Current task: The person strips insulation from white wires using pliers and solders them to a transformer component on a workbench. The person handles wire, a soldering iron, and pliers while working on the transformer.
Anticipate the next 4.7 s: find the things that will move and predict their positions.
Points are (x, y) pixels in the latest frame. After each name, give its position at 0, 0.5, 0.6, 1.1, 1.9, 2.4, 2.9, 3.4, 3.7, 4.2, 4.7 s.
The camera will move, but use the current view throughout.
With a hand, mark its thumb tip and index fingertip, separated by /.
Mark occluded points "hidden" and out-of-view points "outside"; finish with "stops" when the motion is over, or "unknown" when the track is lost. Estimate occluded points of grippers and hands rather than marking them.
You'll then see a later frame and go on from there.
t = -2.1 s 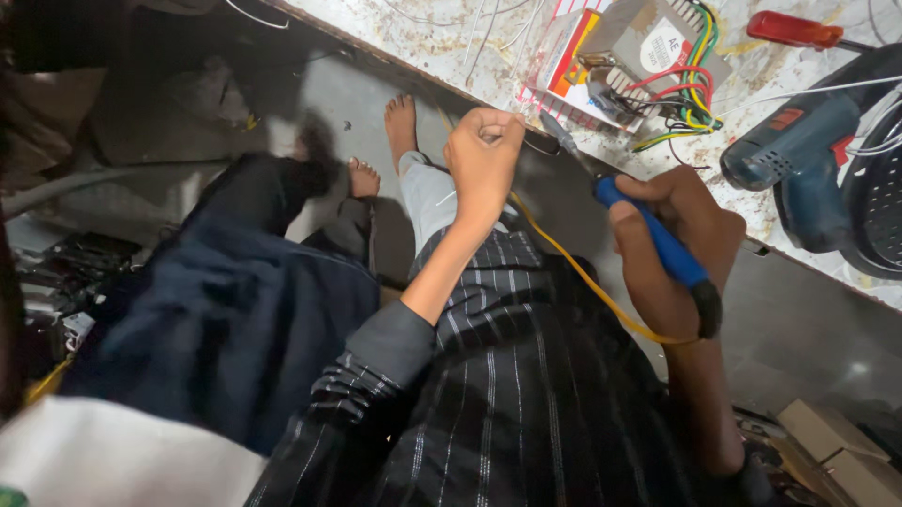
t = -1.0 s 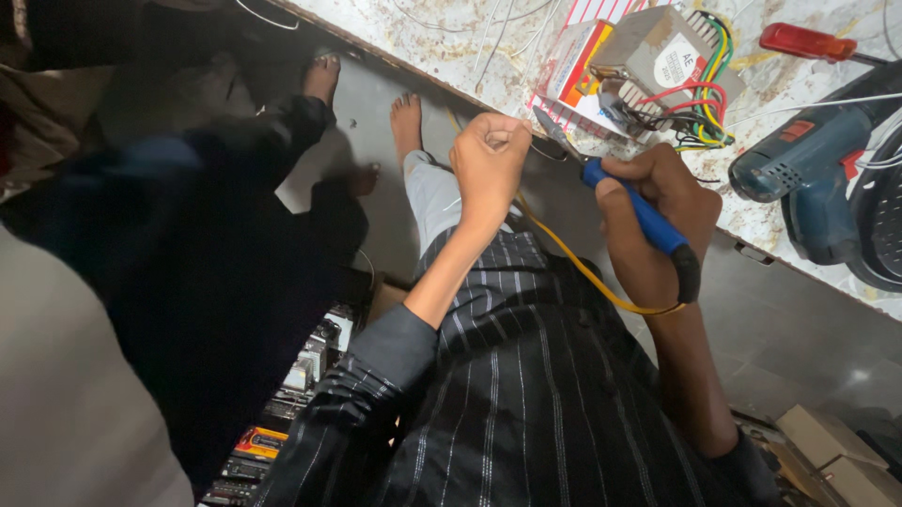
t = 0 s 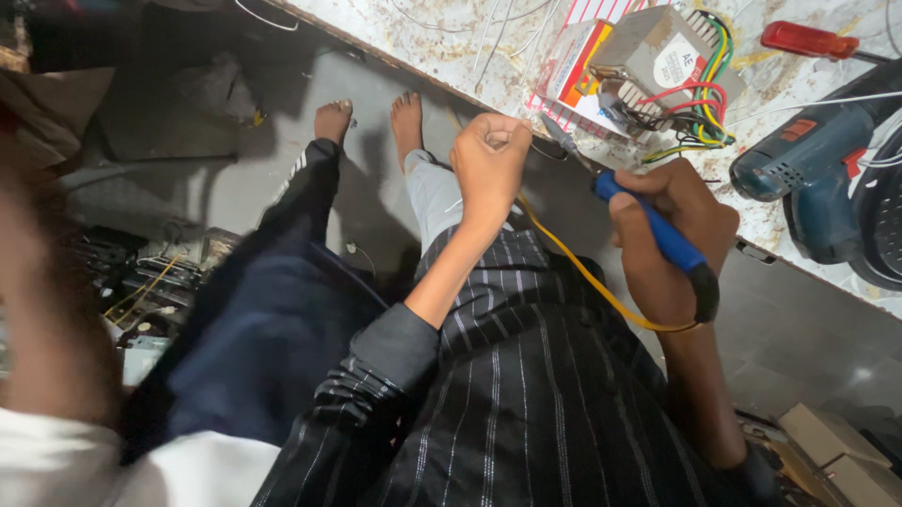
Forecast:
blue-handled soldering iron: (637, 214) (647, 217) (648, 217) (650, 217) (651, 221) (650, 220) (635, 200) (536, 146) (539, 149) (506, 109) (495, 97)
short white wire piece: hidden hidden hidden (525, 198) (496, 152) (493, 151) (496, 150) (487, 154) (490, 152) (484, 165) (481, 165)
left hand: (524, 122)/(520, 128) (526, 121)/(521, 129) (527, 121)/(522, 128) (522, 117)/(520, 115) (527, 107)/(513, 113) (521, 102)/(507, 110) (520, 101)/(507, 108) (521, 102)/(505, 112) (524, 97)/(507, 111) (512, 106)/(502, 119) (510, 104)/(501, 115)
right hand: (620, 191)/(626, 186) (630, 195)/(635, 188) (631, 194)/(635, 190) (634, 196)/(638, 188) (637, 201)/(643, 194) (633, 202)/(641, 196) (614, 186)/(622, 184) (519, 129)/(526, 128) (522, 131)/(530, 130) (492, 86)/(503, 83) (480, 77)/(492, 83)

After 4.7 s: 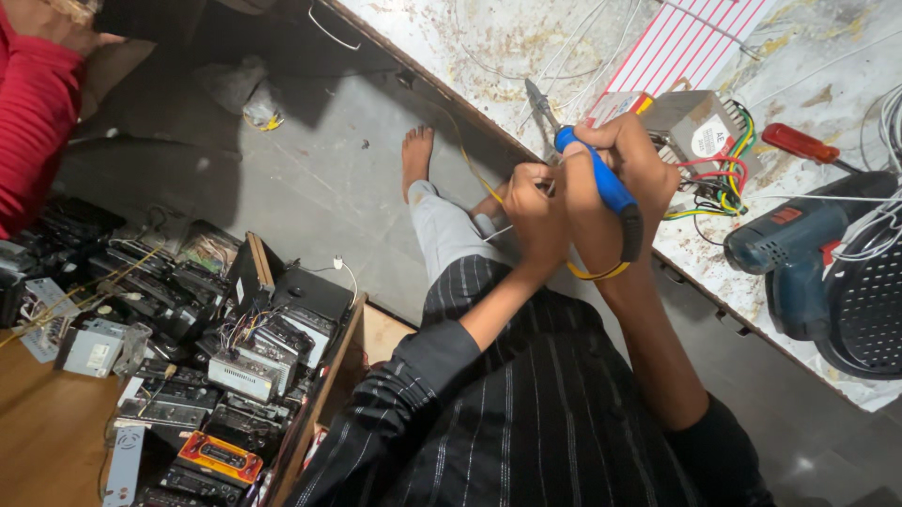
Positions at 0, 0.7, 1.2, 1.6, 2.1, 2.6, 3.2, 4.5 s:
blue-handled soldering iron: (588, 163) (586, 163) (684, 313) (658, 288) (646, 258) (643, 253) (643, 251) (624, 227)
right hand: (580, 143)/(586, 151) (580, 141)/(585, 143) (670, 294)/(684, 285) (647, 266)/(653, 260) (634, 239)/(639, 236) (631, 234)/(636, 230) (631, 231)/(636, 228) (609, 207)/(617, 207)

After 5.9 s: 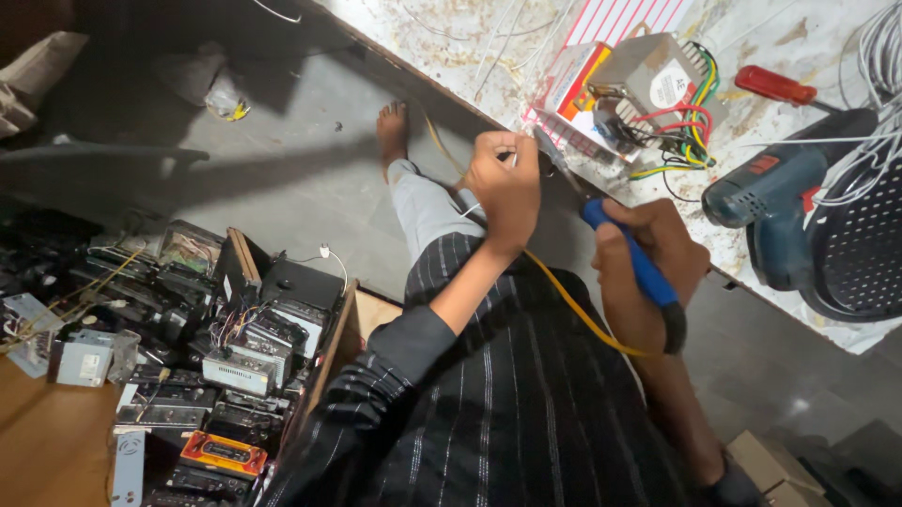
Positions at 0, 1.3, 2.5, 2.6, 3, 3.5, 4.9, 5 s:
blue-handled soldering iron: (619, 242) (609, 221) (664, 274) (667, 274) (669, 283) (676, 288) stops
short white wire piece: (496, 184) (501, 183) (491, 178) (496, 161) (519, 130) (519, 128) hidden hidden
left hand: (525, 135)/(515, 141) (527, 134)/(519, 140) (523, 132)/(517, 134) (521, 130)/(515, 133) (521, 128)/(518, 132) (520, 123)/(518, 125) (521, 98)/(514, 97) (519, 102)/(514, 97)
right hand: (606, 224)/(610, 219) (598, 202)/(601, 197) (658, 260)/(662, 252) (662, 262)/(665, 253) (663, 270)/(666, 260) (671, 275)/(674, 265) stops

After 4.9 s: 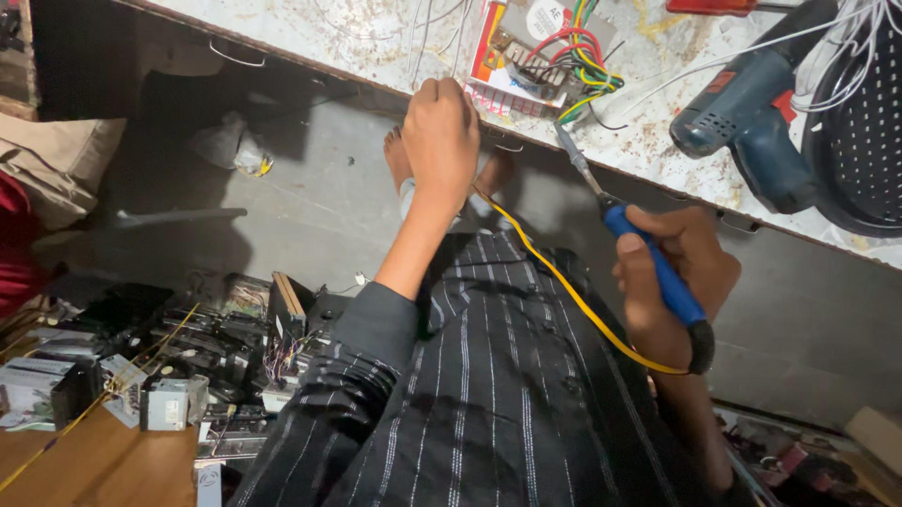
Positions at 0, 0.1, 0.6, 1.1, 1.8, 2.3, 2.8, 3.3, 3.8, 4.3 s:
short white wire piece: hidden hidden hidden hidden (463, 104) (475, 126) (470, 142) (474, 148) (481, 161) (483, 167)
left hand: (464, 101)/(455, 102) (464, 105)/(455, 102) (465, 101)/(453, 93) (468, 97)/(454, 85) (450, 109)/(449, 88) (477, 142)/(471, 93) (471, 145)/(470, 99) (468, 121)/(465, 94) (462, 82)/(454, 89) (457, 81)/(444, 89)
right hand: (629, 232)/(633, 222) (629, 232)/(633, 222) (634, 238)/(638, 227) (635, 239)/(637, 231) (637, 245)/(640, 238) (636, 245)/(639, 236) (638, 243)/(642, 233) stops

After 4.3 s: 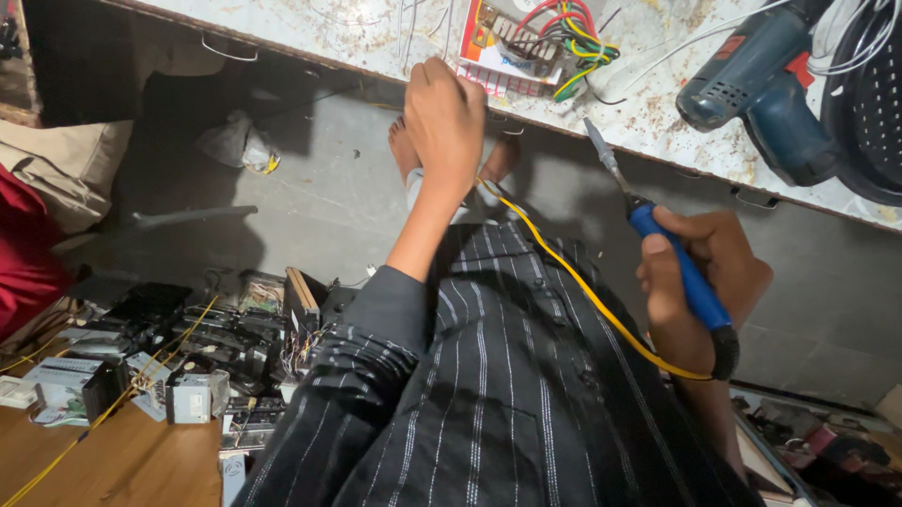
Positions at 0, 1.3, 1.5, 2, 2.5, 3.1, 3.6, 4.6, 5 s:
blue-handled soldering iron: (665, 248) (656, 250) (656, 251) (661, 252) (647, 295) (686, 289) (726, 286) (739, 333) (619, 278)
short white wire piece: (476, 162) (460, 106) (461, 107) (455, 115) (485, 162) stops
short white wire piece: (413, 21) (413, 21) (413, 21) (413, 21) (413, 21) (413, 21) (413, 21) (378, 20) (270, 144)
left hand: (461, 74)/(449, 83) (463, 101)/(454, 91) (463, 103)/(456, 93) (450, 127)/(444, 127) (338, 36)/(331, 39) (417, 40)/(410, 36) outside outside (346, 5)/(358, 3)
right hand: (656, 233)/(661, 225) (646, 235)/(650, 232) (647, 234)/(652, 229) (649, 236)/(655, 228) (638, 287)/(642, 266) (682, 281)/(692, 256) (721, 277)/(734, 257) (747, 328)/(748, 293) (608, 269)/(618, 247)

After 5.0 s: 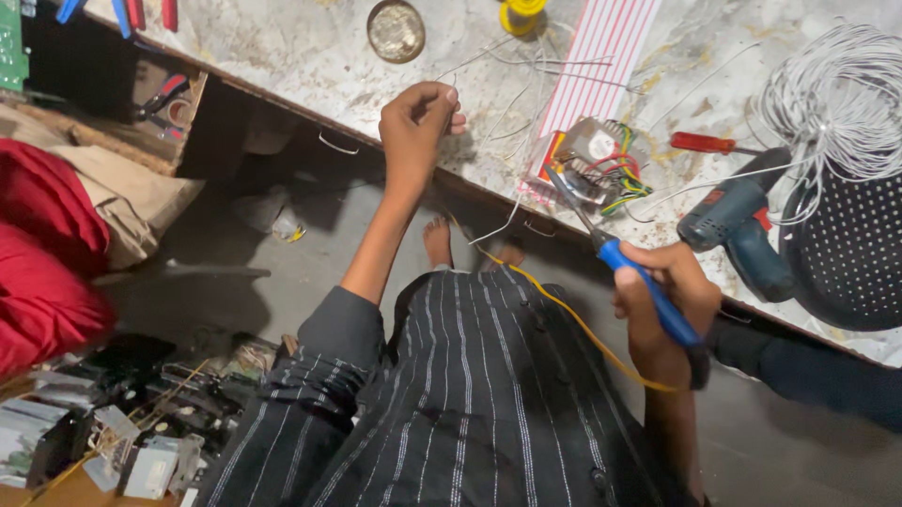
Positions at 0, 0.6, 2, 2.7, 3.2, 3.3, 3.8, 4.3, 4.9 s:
blue-handled soldering iron: (631, 276) (535, 196) (532, 192) (527, 192) (525, 192) (526, 194) (525, 195) (597, 244) (679, 283)
short white wire piece: (435, 148) (418, 205) (430, 191) (447, 179) (447, 180) (447, 180) (447, 180) (449, 190) (541, 196)
left hand: (451, 92)/(455, 94) (423, 159)/(429, 161) (443, 144)/(447, 147) (453, 127)/(458, 130) (451, 126)/(457, 131) (451, 126)/(456, 130) (451, 126)/(456, 130) (453, 133)/(460, 137) (537, 192)/(538, 190)
right hand: (625, 268)/(629, 256) (526, 188)/(525, 183) (521, 181)/(522, 177) (516, 180)/(518, 180) (516, 181)/(516, 180) (516, 182)/(517, 181) (517, 183)/(517, 182) (589, 232)/(590, 228) (671, 272)/(669, 266)

